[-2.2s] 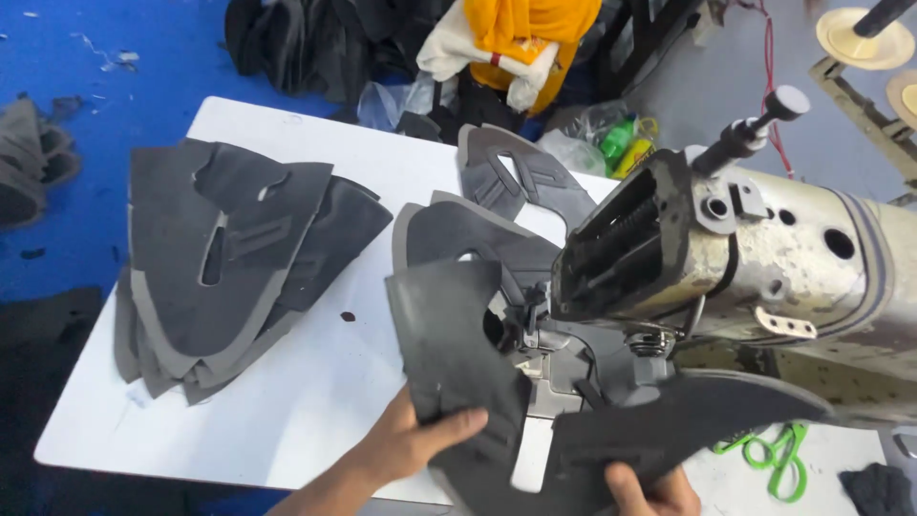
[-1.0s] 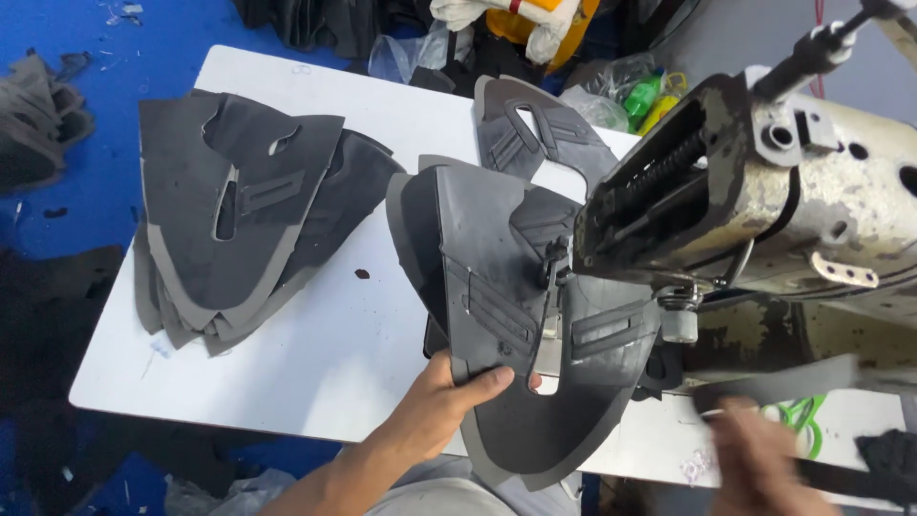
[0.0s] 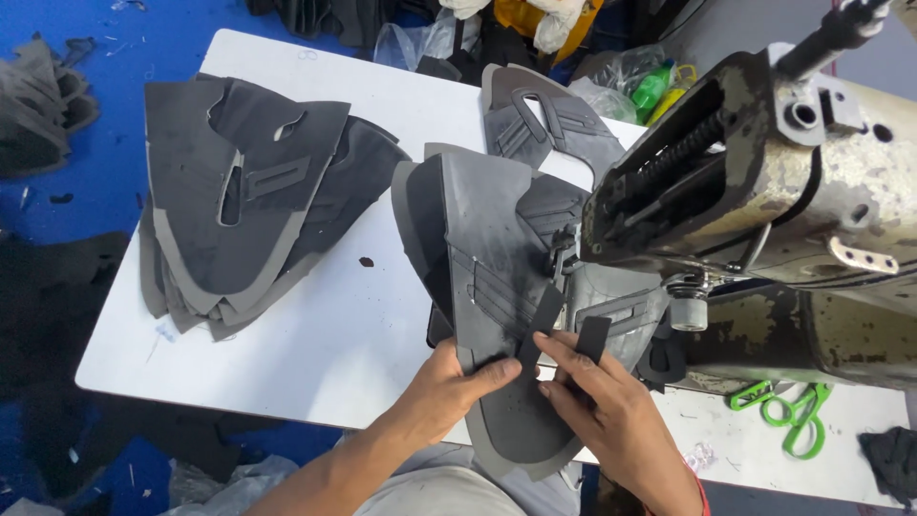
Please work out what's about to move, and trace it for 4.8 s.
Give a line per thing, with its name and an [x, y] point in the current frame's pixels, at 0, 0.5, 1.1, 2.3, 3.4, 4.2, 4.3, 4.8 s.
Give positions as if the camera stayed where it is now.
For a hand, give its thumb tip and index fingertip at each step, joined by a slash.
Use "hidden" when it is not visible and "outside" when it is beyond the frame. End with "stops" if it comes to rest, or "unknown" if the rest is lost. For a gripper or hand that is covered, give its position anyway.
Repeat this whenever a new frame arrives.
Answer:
black shoe upper with grey edge: [504, 333] [511, 329] [511, 333] [512, 325] [525, 311] [520, 299] [514, 296] [515, 276]
black U-shaped eyestay strip: [552, 344] [550, 358] [547, 364] [549, 335] [554, 327] [549, 324] [545, 318] [547, 299]
black shoe upper with grey edge: [423, 222] [423, 222] [423, 222] [423, 222] [427, 235] [542, 113] stops
left hand: [513, 368]/[521, 347] [522, 375]/[524, 350] [521, 370]/[523, 350] [529, 361]/[535, 347] [537, 338]/[539, 319] [531, 330]/[537, 311] [531, 331]/[533, 314] [536, 309]/[538, 291]
right hand: [547, 392]/[540, 338] [629, 388]/[640, 375] [570, 391]/[588, 379] [540, 327]/[539, 300] [550, 186]/[549, 176] [605, 267]/[602, 235] [587, 301]/[565, 268] [582, 302]/[544, 263]

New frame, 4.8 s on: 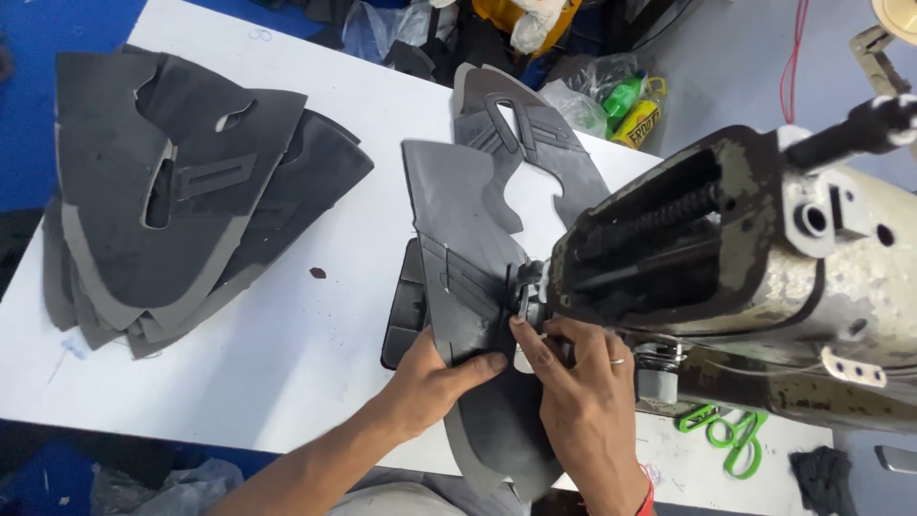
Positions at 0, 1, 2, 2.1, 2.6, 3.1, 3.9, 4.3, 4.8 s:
black shoe upper with grey edge: [484, 322] [498, 287] [505, 317] [499, 313] [499, 317] [525, 333] [494, 346] [483, 358] [486, 340]
black U-shaped eyestay strip: [516, 351] [523, 302] [525, 309] [521, 305] [517, 314] [528, 312] [518, 332] [515, 329] [521, 301]
left hand: [503, 359]/[507, 337] [513, 319]/[489, 275] [527, 277]/[552, 265] [526, 276]/[547, 257] [498, 364]/[492, 339] [506, 335]/[501, 317] [516, 313]/[509, 220] [520, 328]/[511, 250] [510, 312]/[504, 226]
right hand: [551, 358]/[517, 318] [540, 345]/[542, 319] [538, 340]/[549, 329] [536, 340]/[561, 327] [538, 351]/[534, 317] [542, 347]/[540, 318] [533, 359]/[526, 353] [527, 357]/[537, 320] [522, 363]/[535, 331]

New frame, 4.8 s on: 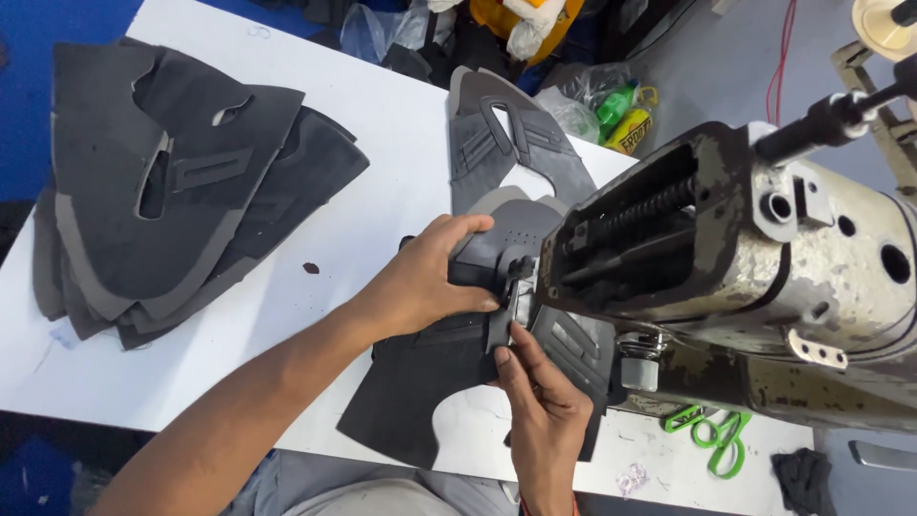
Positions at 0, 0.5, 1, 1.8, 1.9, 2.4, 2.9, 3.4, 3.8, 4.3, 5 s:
black shoe upper with grey edge: [470, 333] [477, 309] [454, 347] [481, 371] [483, 372] [478, 359] [480, 357] [476, 351] [480, 327] [483, 315] [474, 326]
black U-shaped eyestay strip: [504, 294] [517, 266] [409, 313] [466, 376] [469, 377] [468, 348] [469, 347] [469, 344] [485, 316] [484, 300] [483, 287]
left hand: [494, 305]/[490, 221] [500, 263]/[496, 190] outside/[439, 511] [497, 335]/[483, 318] [493, 337]/[484, 313] [491, 322]/[496, 280] [478, 345]/[452, 344] [471, 352]/[457, 343] [478, 323]/[468, 316] [474, 314]/[470, 317] [492, 319]/[479, 313]
right hand: [506, 357]/[519, 326] [507, 344]/[518, 314] [627, 444]/[656, 401] [517, 375]/[549, 328] [520, 370]/[550, 325] [536, 342]/[542, 312] [692, 446]/[714, 432] [477, 381]/[531, 318] [465, 375]/[529, 315] [487, 356]/[533, 306] [550, 315]/[547, 301]

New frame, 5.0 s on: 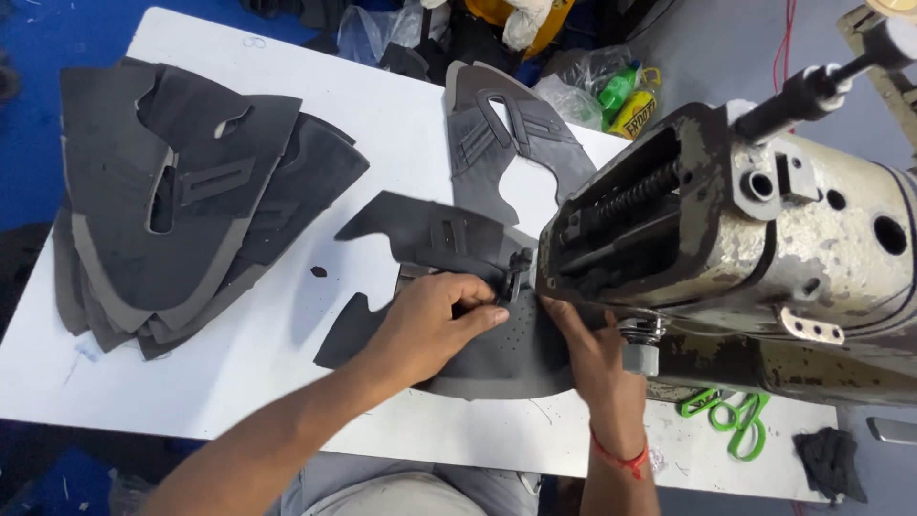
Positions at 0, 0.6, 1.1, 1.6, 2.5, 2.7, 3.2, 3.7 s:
black shoe upper with grey edge: [487, 322] [468, 333] [465, 330] [483, 301] [491, 276] [490, 264] [495, 250] [496, 239]
black U-shaped eyestay strip: [494, 284] [491, 285] [494, 263] [483, 277] [490, 240] [492, 224] [493, 212] [488, 200]
left hand: [504, 315]/[491, 310] [497, 320]/[477, 323] [500, 301]/[471, 305] [500, 320]/[497, 308] [500, 320]/[507, 265] [501, 303]/[505, 246] [504, 292]/[514, 256] [446, 209]/[420, 181]
right hand: [563, 309]/[560, 295] [523, 360]/[552, 318] [538, 322]/[549, 294] [517, 424]/[539, 365] [562, 342]/[567, 303] [566, 315]/[572, 299] [557, 310]/[562, 295] [603, 289]/[607, 269]

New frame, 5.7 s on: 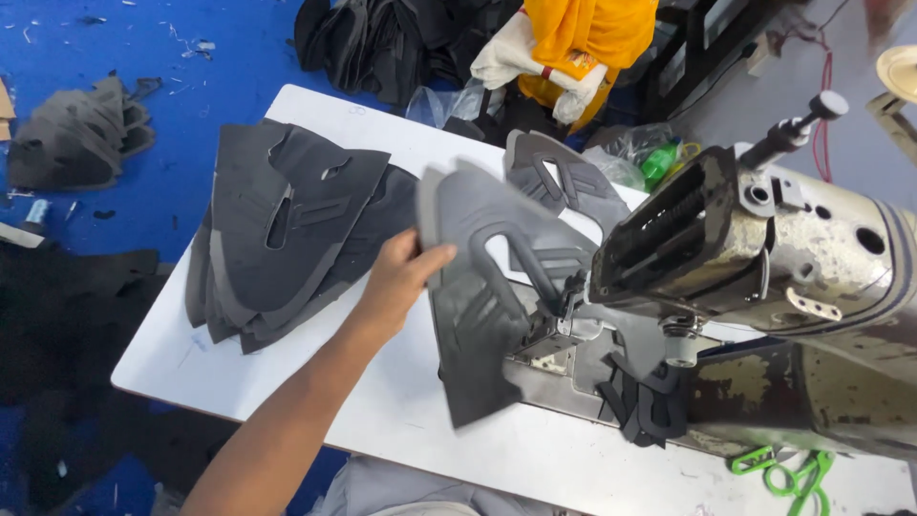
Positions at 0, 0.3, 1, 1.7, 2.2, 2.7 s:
black shoe upper with grey edge: [502, 294] [535, 375] [553, 373] [549, 368] [550, 369] [544, 356]
black U-shaped eyestay strip: [502, 251] [536, 410] [559, 408] [556, 403] [554, 403] [534, 395]
left hand: [448, 256]/[451, 255] [466, 463]/[482, 427] [509, 405]/[517, 376] [508, 399]/[509, 378] [512, 411]/[511, 366] [489, 389]/[481, 350]

